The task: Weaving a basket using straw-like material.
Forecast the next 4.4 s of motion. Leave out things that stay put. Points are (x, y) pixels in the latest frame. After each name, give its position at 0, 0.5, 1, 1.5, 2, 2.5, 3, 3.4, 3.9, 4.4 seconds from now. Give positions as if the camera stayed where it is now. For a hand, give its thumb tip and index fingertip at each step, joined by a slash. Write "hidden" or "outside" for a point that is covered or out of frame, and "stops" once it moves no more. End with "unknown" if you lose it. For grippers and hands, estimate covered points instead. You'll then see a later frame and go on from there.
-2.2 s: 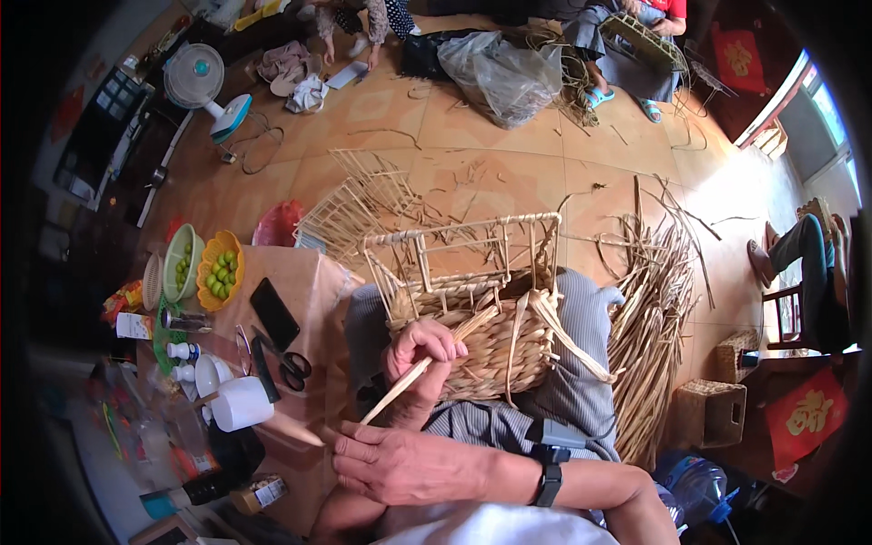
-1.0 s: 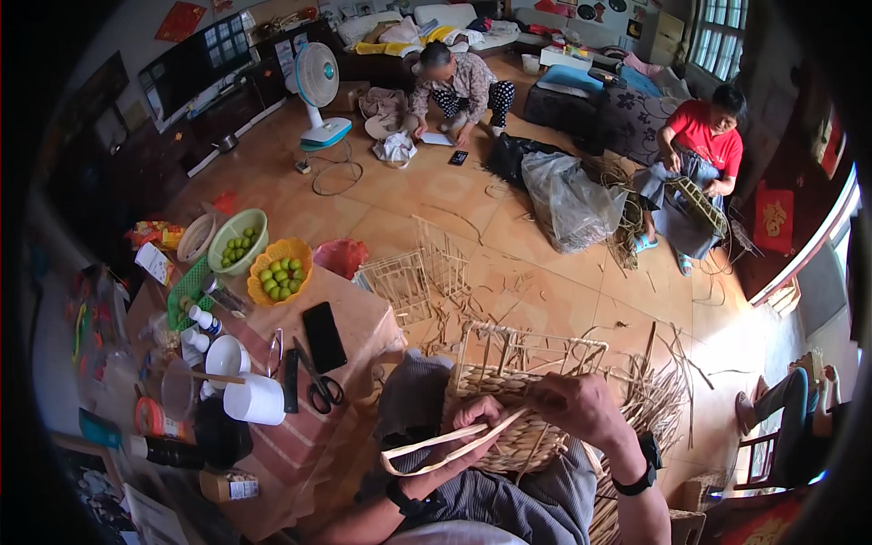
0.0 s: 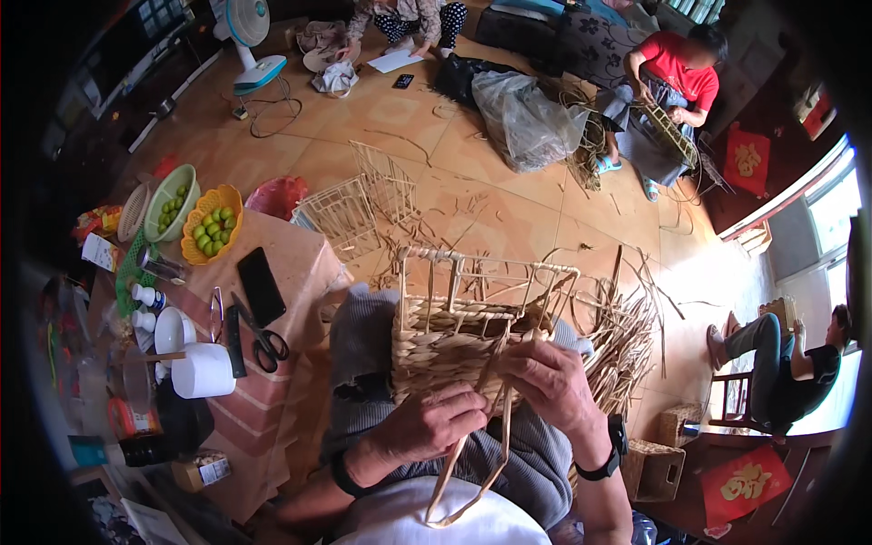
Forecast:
long straw strand: (456, 456) (422, 455) (454, 472) (462, 466) (431, 431) (432, 429) (428, 414) (426, 367) (396, 335) (349, 368)
long straw strand: (570, 366) (570, 366) hidden hidden hidden hidden hidden (548, 341) (540, 349) (541, 357)
left hand: (472, 430)/(478, 424) (484, 341)/(482, 326) (479, 339)/(471, 334) (472, 336)/(462, 336) (448, 365)/(450, 358) (454, 367)/(455, 363) (449, 360)/(445, 344) (426, 354)/(431, 338) (400, 340)/(399, 326) (468, 359)/(475, 333)
right hand: (508, 380)/(501, 366) (512, 401)/(497, 380) (533, 395)/(523, 373) (530, 386)/(525, 361) (517, 366)/(509, 337) (509, 328)/(509, 319) (517, 347)/(536, 323) (527, 361)/(529, 335) (519, 371)/(543, 351) (528, 383)/(542, 375)

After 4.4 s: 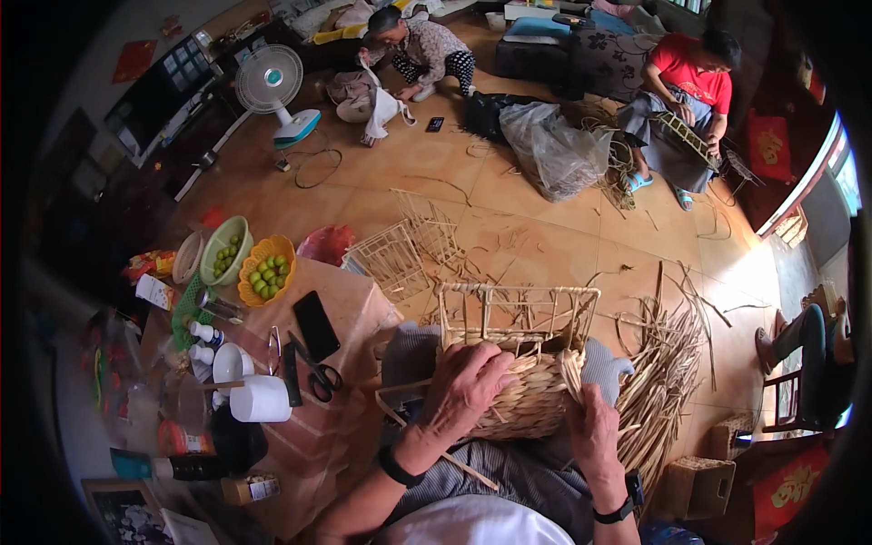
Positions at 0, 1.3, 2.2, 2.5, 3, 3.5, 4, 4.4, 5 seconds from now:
long straw strand: (395, 392) (405, 387) (393, 390) (485, 372) (566, 388) (599, 356) stops
long straw strand: (572, 375) (525, 394) (515, 474) (510, 473) (514, 459) (494, 462) (471, 443) (495, 426) (525, 398)
left hand: (507, 382)/(511, 357) (515, 414)/(532, 392) (524, 422)/(534, 405) (519, 414)/(518, 411) (511, 395)/(504, 393) (516, 388)/(516, 387) (503, 376)/(499, 368) (514, 358)/(509, 347) (510, 346)/(514, 316)
right hand: (567, 403)/(580, 394) (487, 456)/(506, 441) (490, 375)/(488, 353) (559, 325)/(555, 321) (601, 334)/(580, 369) (608, 412)/(589, 416) (519, 350)/(517, 342) (524, 377)/(528, 357) (522, 370)/(527, 354)

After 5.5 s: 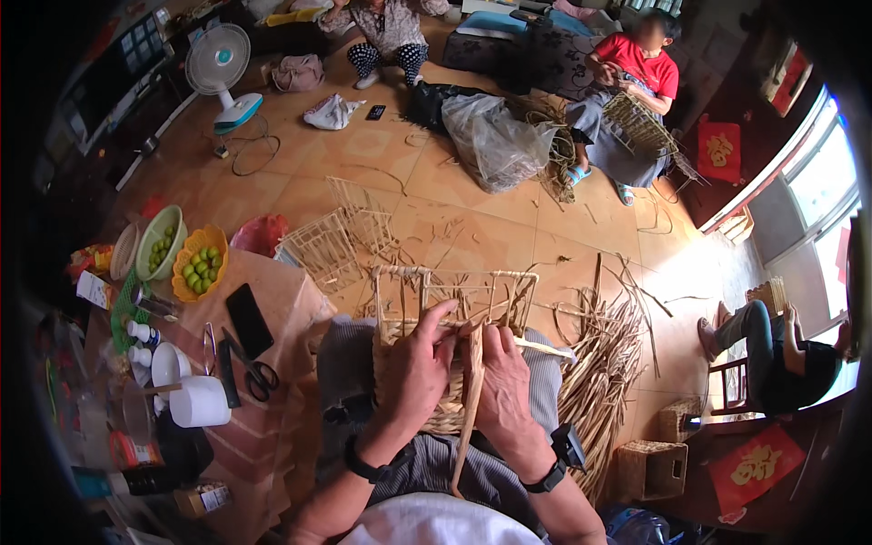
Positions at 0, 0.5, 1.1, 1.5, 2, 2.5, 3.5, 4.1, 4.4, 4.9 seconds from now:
long straw strand: (471, 398) (483, 405) (465, 415) (499, 419) (514, 423) (551, 358) hidden (417, 330) (447, 338) (391, 353)
left hand: (450, 339)/(450, 303) (458, 343)/(452, 309) (450, 351)/(452, 307) (439, 347)/(447, 308) (436, 351)/(424, 331) (377, 356)/(362, 341) (352, 335)/(355, 328) (384, 352)/(381, 342) (374, 358)/(365, 355) (300, 347)/(306, 341)
right hand: (461, 365)/(465, 346) (479, 348)/(489, 321) (472, 348)/(468, 333) (478, 348)/(478, 339) (470, 355)/(470, 337) (471, 351)/(483, 336) (474, 323)/(480, 324) (468, 338)/(474, 324) (542, 304)/(516, 303) (477, 363)/(478, 343)

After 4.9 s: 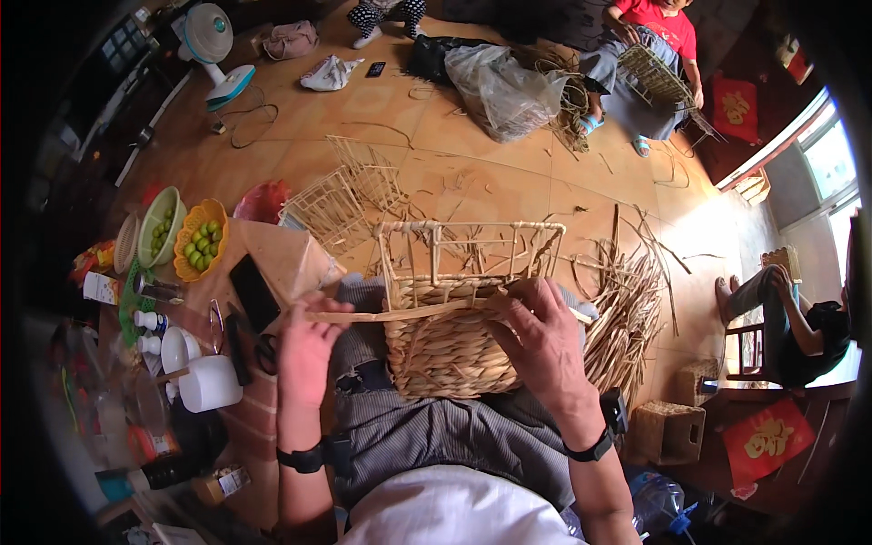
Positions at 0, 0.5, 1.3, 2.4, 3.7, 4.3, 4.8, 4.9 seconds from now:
long straw strand: (579, 316) (562, 317) (535, 318) (370, 406) (373, 379) (429, 394) (525, 281) (539, 281)
long straw strand: (402, 315) (363, 313) (375, 306) (374, 309) (565, 361) stops
left hand: (304, 316)/(311, 308) (426, 339)/(413, 329) (408, 341)/(402, 324) (432, 329)/(433, 322) (432, 294)/(432, 281) (435, 290)/(429, 278) (440, 290)/(428, 266) (441, 288)/(426, 256)
right hand: (496, 322)/(497, 300) (497, 314)/(495, 295) (546, 334)/(564, 306) (488, 328)/(475, 300) (502, 396)/(495, 382) (474, 337)/(459, 293) (471, 327)/(465, 307) (466, 325)/(461, 309)

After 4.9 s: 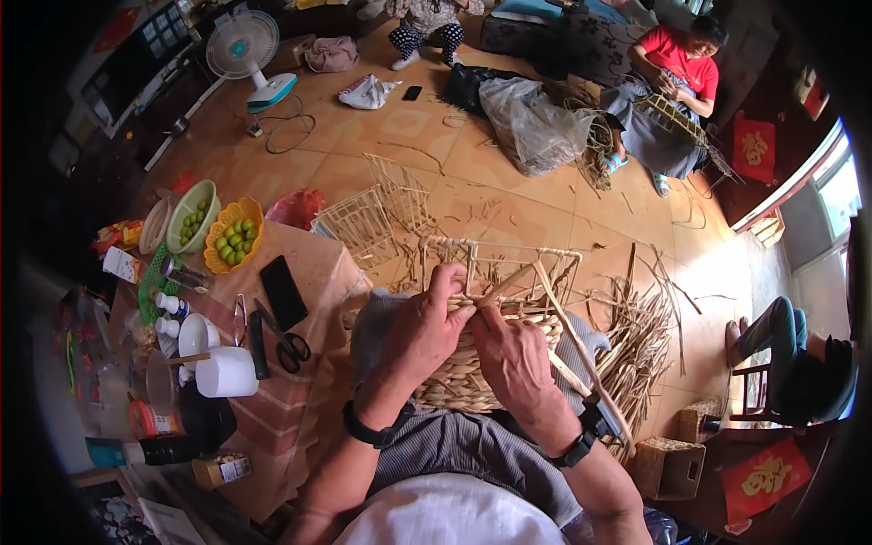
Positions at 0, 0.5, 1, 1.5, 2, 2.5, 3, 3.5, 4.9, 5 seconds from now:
long straw strand: (556, 307) (557, 291) (588, 286) (554, 326) (573, 391) (552, 400) (427, 327) (410, 337) (323, 359) (324, 378)
long straw strand: (570, 376) (556, 368) (517, 320) (504, 335) (505, 334) (515, 341) (583, 385) (548, 363) (532, 354) (528, 354)
left hand: (465, 306)/(455, 275) (481, 304)/(459, 277) (469, 310)/(460, 275) (455, 317)/(447, 300) (446, 320)/(444, 298) (427, 328)/(442, 311) (392, 328)/(387, 328) (384, 341)/(384, 337) (460, 337)/(458, 326) (456, 338)/(451, 330)
right hand: (485, 343)/(482, 328) (504, 360)/(488, 339) (510, 323)/(513, 300) (522, 336)/(517, 323) (508, 344)/(514, 331) (511, 360)/(517, 348) (499, 350)/(504, 337) (522, 368)/(532, 356) (548, 367)/(548, 371) (545, 369)/(547, 372)

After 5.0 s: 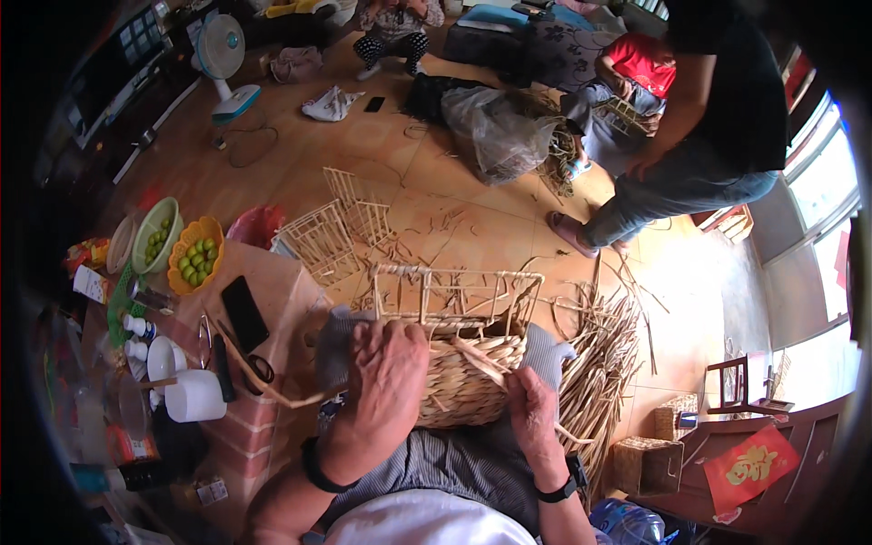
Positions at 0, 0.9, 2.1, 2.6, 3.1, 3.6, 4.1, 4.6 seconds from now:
long straw strand: (286, 401) (319, 346) (449, 308) (529, 342) stops
long straw strand: (490, 368) (415, 401) (412, 443) (425, 414) (431, 378) (438, 372) (500, 310) (489, 293)
left hand: (416, 356)/(410, 348) (431, 383)/(440, 361) (401, 374)/(412, 362) (396, 325)/(400, 310) (406, 305)/(412, 294) (408, 302)/(409, 282) (409, 307)/(405, 288) (407, 313)/(399, 298)
right hand: (510, 381)/(512, 383) (424, 447)/(423, 432) (472, 280)/(455, 294) (544, 394)/(513, 403) (434, 351)/(429, 321) (436, 357)/(425, 325) (419, 352)/(417, 324) (418, 356)/(416, 329)

